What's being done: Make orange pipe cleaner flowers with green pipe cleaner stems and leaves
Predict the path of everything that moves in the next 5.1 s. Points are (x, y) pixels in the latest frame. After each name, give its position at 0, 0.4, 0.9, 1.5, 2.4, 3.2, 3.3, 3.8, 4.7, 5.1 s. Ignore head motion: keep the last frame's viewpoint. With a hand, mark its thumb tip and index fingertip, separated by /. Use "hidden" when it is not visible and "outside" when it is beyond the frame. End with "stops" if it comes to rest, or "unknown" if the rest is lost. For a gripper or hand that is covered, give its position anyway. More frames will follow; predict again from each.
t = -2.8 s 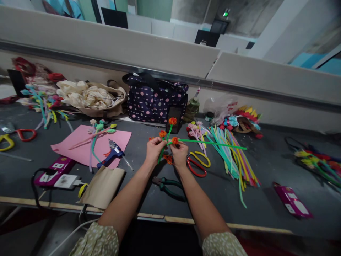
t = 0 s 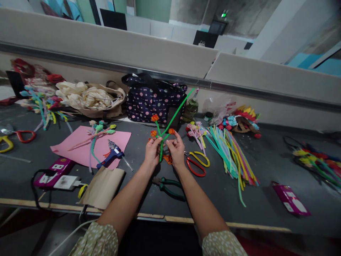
orange pipe cleaner flower sprig with green stems: (162, 137) (163, 137) (167, 140) (167, 140) (167, 140) (166, 140) (166, 140) (167, 140) (168, 139) (170, 138)
left hand: (162, 139)/(159, 141) (163, 139)/(160, 140) (167, 142)/(165, 142) (168, 142)/(166, 143) (168, 143)/(166, 143) (168, 142)/(165, 144) (167, 142)/(165, 144) (168, 142)/(166, 145) (167, 143)/(166, 147) (165, 141)/(167, 141)
right hand: (168, 141)/(173, 132) (168, 142)/(167, 138) (171, 140)/(170, 139) (171, 140)/(170, 142) (171, 140)/(170, 142) (169, 141)/(168, 144) (169, 141)/(168, 144) (170, 140)/(169, 143) (169, 141)/(167, 144) (173, 139)/(172, 139)

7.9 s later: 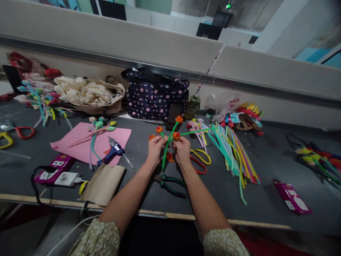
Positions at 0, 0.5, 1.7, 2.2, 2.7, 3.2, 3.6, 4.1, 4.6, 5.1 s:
right hand: (172, 138)/(174, 141) (173, 138)/(173, 140) (174, 137)/(174, 137) (175, 136)/(174, 137) (173, 138)/(172, 136) (174, 137)/(174, 137) (174, 137)/(176, 134) (176, 138)/(177, 135) (174, 137)/(171, 135) (174, 137)/(173, 139)

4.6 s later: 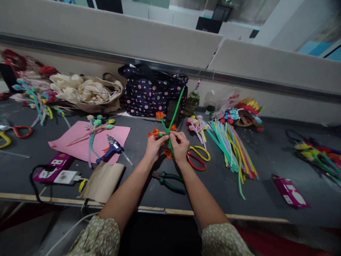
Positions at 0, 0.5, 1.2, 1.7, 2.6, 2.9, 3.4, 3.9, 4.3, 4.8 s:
left hand: (169, 137)/(166, 135) (170, 138)/(169, 138) (169, 138)/(168, 138) (171, 139)/(169, 139) (169, 138)/(168, 138) (168, 137)/(169, 138) (170, 138)/(168, 140) (172, 141)/(170, 140) stops
right hand: (172, 135)/(170, 133) (173, 134)/(172, 136) (172, 135)/(172, 136) (173, 135)/(172, 137) (173, 135)/(173, 138) (173, 135)/(173, 138) (173, 135)/(173, 138) (174, 134)/(174, 138) stops

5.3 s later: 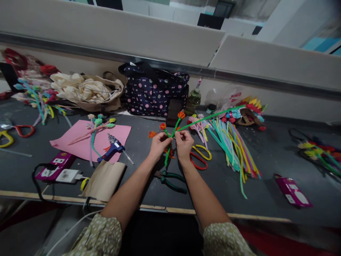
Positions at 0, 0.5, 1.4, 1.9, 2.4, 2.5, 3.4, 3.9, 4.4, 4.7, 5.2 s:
left hand: (174, 139)/(171, 138) (173, 139)/(169, 140) (172, 140)/(170, 141) (171, 137)/(170, 138) (169, 137)/(167, 138) (168, 137)/(167, 139) (168, 137)/(167, 140) (165, 137)/(167, 139) (166, 138)/(169, 138) (168, 138)/(168, 138) (169, 137)/(166, 137)
right hand: (178, 132)/(178, 136) (178, 132)/(178, 136) (177, 132)/(177, 136) (174, 133)/(175, 137) (173, 134)/(173, 137) (172, 135)/(173, 138) (171, 135)/(171, 138) (175, 132)/(174, 134) (172, 134)/(171, 134) stops

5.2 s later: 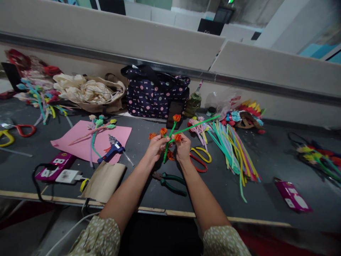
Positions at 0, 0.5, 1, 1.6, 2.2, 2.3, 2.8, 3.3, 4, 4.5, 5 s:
right hand: (173, 136)/(174, 140) (173, 136)/(173, 138) (175, 137)/(173, 133) (172, 137)/(172, 135) (173, 135)/(173, 136) (172, 135)/(173, 136) (173, 135)/(175, 131) (173, 136)/(175, 132) (174, 136)/(173, 135) (174, 135)/(174, 137) (175, 136)/(175, 138)

